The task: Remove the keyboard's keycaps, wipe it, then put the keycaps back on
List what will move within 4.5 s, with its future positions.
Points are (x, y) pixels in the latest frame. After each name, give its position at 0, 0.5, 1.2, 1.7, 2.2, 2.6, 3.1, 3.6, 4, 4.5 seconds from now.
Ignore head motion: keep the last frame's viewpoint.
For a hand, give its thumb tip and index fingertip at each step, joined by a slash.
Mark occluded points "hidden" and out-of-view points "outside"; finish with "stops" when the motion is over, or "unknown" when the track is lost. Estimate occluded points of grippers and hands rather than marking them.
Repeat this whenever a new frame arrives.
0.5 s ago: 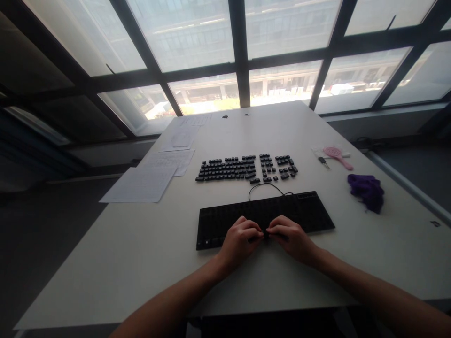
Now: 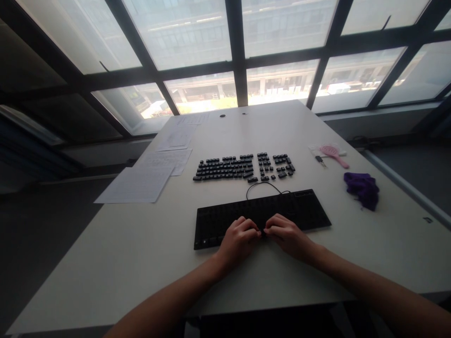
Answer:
medium black keycap: (252, 179) (252, 179) (251, 178) (258, 215) (263, 234) (264, 234) hidden hidden hidden hidden
small black keycap: (264, 178) (264, 178) (255, 177) (267, 210) (268, 232) (268, 232) hidden hidden hidden hidden
small black keycap: hidden hidden hidden (263, 178) (263, 178) (263, 178) (263, 178) (262, 176) (274, 208) (280, 230)
small black keycap: hidden hidden hidden (267, 177) (267, 177) (267, 177) (267, 177) (267, 176) (279, 202) (286, 227)
left hand: (260, 234)/(261, 241) (256, 236)/(259, 230) (251, 180)/(253, 179) (258, 216)/(259, 213) (262, 236)/(264, 235) (261, 236)/(264, 237) (260, 213)/(262, 209) (264, 178)/(265, 176) (273, 210)/(274, 207) (278, 231)/(279, 231)
right hand: (269, 232)/(268, 242) (289, 213)/(283, 212) (254, 178)/(253, 180) (268, 210)/(266, 209) (270, 233)/(270, 238) (269, 233)/(271, 240) (274, 208)/(270, 207) (267, 178)/(265, 179) (279, 203)/(277, 202) (287, 229)/(284, 231)

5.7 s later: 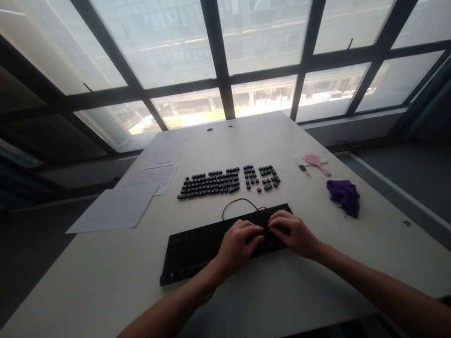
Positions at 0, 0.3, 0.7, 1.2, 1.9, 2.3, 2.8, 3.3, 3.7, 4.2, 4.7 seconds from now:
small black keycap: (259, 190) (259, 189) (260, 189) (276, 241) (278, 239) (277, 240) (276, 241) (277, 241) hidden hidden hidden
small black keycap: hidden (248, 185) (251, 186) (268, 236) (269, 235) (271, 236) (269, 237) (268, 238) hidden hidden hidden
wide black keycap: (268, 187) (268, 187) (268, 187) (268, 187) (268, 187) (268, 187) (268, 187) (268, 187) (268, 187) (270, 187) (287, 240)
small black keycap: hidden hidden hidden hidden hidden hidden hidden hidden hidden (277, 186) (298, 230)
left hand: (261, 235)/(263, 230) (248, 187)/(250, 185) (251, 187)/(252, 189) (268, 240)/(271, 238) (268, 238)/(272, 238) (269, 239)/(272, 242) (269, 240)/(272, 240) (268, 244)/(273, 243) (265, 191)/(265, 187) (271, 189)/(273, 188) (290, 243)/(292, 240)
right hand: (272, 227)/(270, 229) (261, 190)/(258, 189) (260, 191)/(259, 193) (279, 245)/(277, 244) (280, 242)/(279, 248) (281, 241)/(279, 250) (279, 244)/(276, 251) (282, 247)/(278, 252) (281, 188)/(276, 187) (278, 186)/(276, 189) (299, 233)/(299, 234)

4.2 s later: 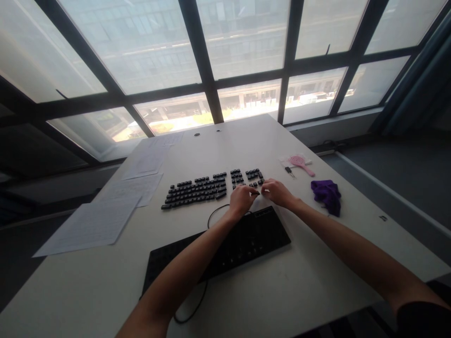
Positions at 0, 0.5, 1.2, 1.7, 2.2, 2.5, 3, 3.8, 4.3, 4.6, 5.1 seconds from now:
wide black keycap: (256, 192) (273, 247) (273, 244) (274, 245) (275, 246) (274, 244) hidden hidden hidden hidden hidden
small black keycap: (264, 191) (283, 236) (280, 239) (281, 238) (280, 239) (280, 239) hidden hidden hidden hidden hidden
tall black keycap: hidden (265, 183) (265, 183) (265, 183) (265, 183) (265, 183) (264, 183) (284, 233) (283, 235) stops
left hand: (257, 195)/(259, 193) (275, 249)/(277, 246) (273, 245)/(276, 244) (273, 245)/(276, 245) (276, 248)/(275, 248) (276, 245)/(273, 249) (279, 253)/(283, 238) stops
right hand: (265, 191)/(262, 194) (284, 239)/(284, 239) (283, 241)/(280, 242) (283, 240)/(282, 242) (283, 241)/(281, 247) (284, 244)/(284, 251) (263, 185)/(264, 182) (288, 235)/(287, 227) (287, 236)/(287, 229) (285, 236)/(283, 231) (289, 243)/(280, 234)

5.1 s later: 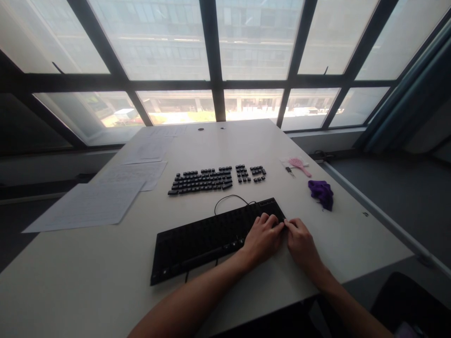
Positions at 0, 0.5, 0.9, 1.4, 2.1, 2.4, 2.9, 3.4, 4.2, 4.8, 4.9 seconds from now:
wide black shift keycap: (172, 192) (172, 192) (173, 196) (166, 203) (160, 270) (163, 270) (163, 273) (161, 272) (161, 272) hidden hidden
small black keycap: hidden hidden (186, 194) (180, 196) (178, 262) (179, 263) (178, 269) (175, 267) hidden hidden hidden
small black keycap: hidden hidden hidden hidden hidden hidden hidden hidden (175, 208) (181, 262) (181, 262)
small black keycap: hidden hidden hidden hidden hidden hidden hidden hidden (184, 208) (186, 260) (186, 260)
left hand: (282, 235)/(286, 225) (210, 198)/(213, 194) (171, 196)/(177, 193) (166, 204)/(169, 201) (158, 270)/(165, 268) (157, 273)/(167, 270) (158, 282)/(167, 270) (172, 209)/(174, 204) (177, 207)/(177, 206) (181, 263)/(183, 262) (180, 264)/(183, 264)
right hand: (291, 229)/(282, 222) (245, 204)/(240, 203) (183, 194)/(183, 195) (176, 195)/(176, 200) (175, 265)/(170, 269) (175, 264)/(171, 269) (171, 271)/(174, 279) (188, 202)/(187, 201) (186, 207)/(186, 209) (189, 262)/(184, 266) (189, 262)/(183, 267)

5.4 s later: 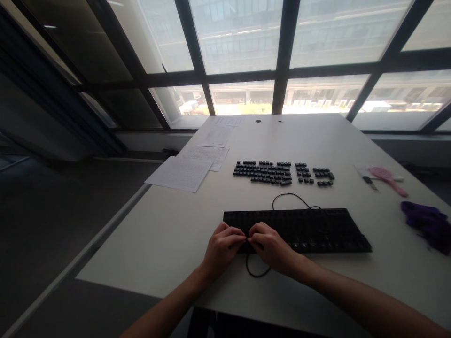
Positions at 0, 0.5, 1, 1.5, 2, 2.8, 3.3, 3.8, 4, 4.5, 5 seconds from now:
small black keycap: hidden hidden (252, 177) (251, 202) (257, 237) hidden hidden hidden hidden hidden hidden
small black keycap: hidden hidden (257, 177) (258, 205) (263, 237) hidden hidden hidden hidden hidden hidden
small black keycap: hidden hidden hidden hidden hidden hidden (261, 178) (259, 187) (268, 226) (269, 238) (270, 239)
small black keycap: hidden hidden hidden hidden hidden hidden (265, 179) (267, 190) (276, 225) (275, 237) (275, 238)
left hand: (244, 239)/(248, 240) (244, 229)/(247, 229) (253, 179)/(257, 180) (252, 203)/(253, 202) (256, 239)/(259, 240) (254, 229)/(259, 229) (261, 178)/(264, 181) (260, 188)/(260, 188) (269, 228)/(270, 227) (271, 239)/(270, 238) (272, 240)/(271, 241)
right hand: (250, 240)/(250, 249) (252, 234)/(250, 237) (257, 177)/(256, 182) (260, 206)/(258, 207) (264, 240)/(261, 244) (267, 230)/(263, 231) (265, 178)/(264, 182) (268, 190)/(267, 192) (277, 226)/(276, 228) (276, 238)/(275, 245) (276, 240)/(275, 247)

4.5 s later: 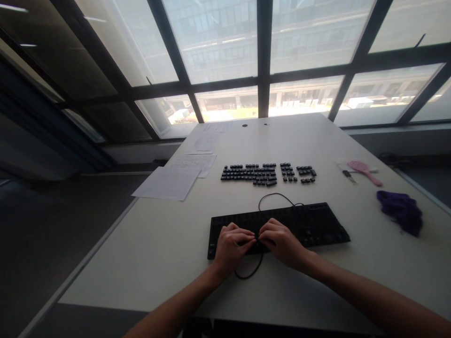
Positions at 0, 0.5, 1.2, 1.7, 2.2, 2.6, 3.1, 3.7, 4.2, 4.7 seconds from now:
small black keycap: hidden hidden hidden (254, 183) (265, 230) (268, 238) (268, 237) (267, 239) hidden hidden
small black keycap: hidden hidden hidden (258, 182) (272, 225) (272, 236) (272, 237) (272, 238) hidden hidden
left hand: (256, 240)/(256, 240) (257, 242)/(257, 242) (253, 196)/(254, 193) (254, 183)/(258, 184) (265, 231)/(267, 230) (267, 239)/(270, 240) (268, 239)/(271, 243) (267, 243)/(272, 244) (261, 188)/(263, 185) (263, 183)/(265, 186)
right hand: (260, 239)/(260, 246) (261, 241)/(260, 248) (266, 197)/(263, 197) (259, 183)/(258, 187) (273, 227)/(271, 229) (273, 238)/(272, 243) (274, 237)/(274, 246) (275, 242)/(277, 247) (280, 189)/(275, 189) (273, 184)/(272, 188)

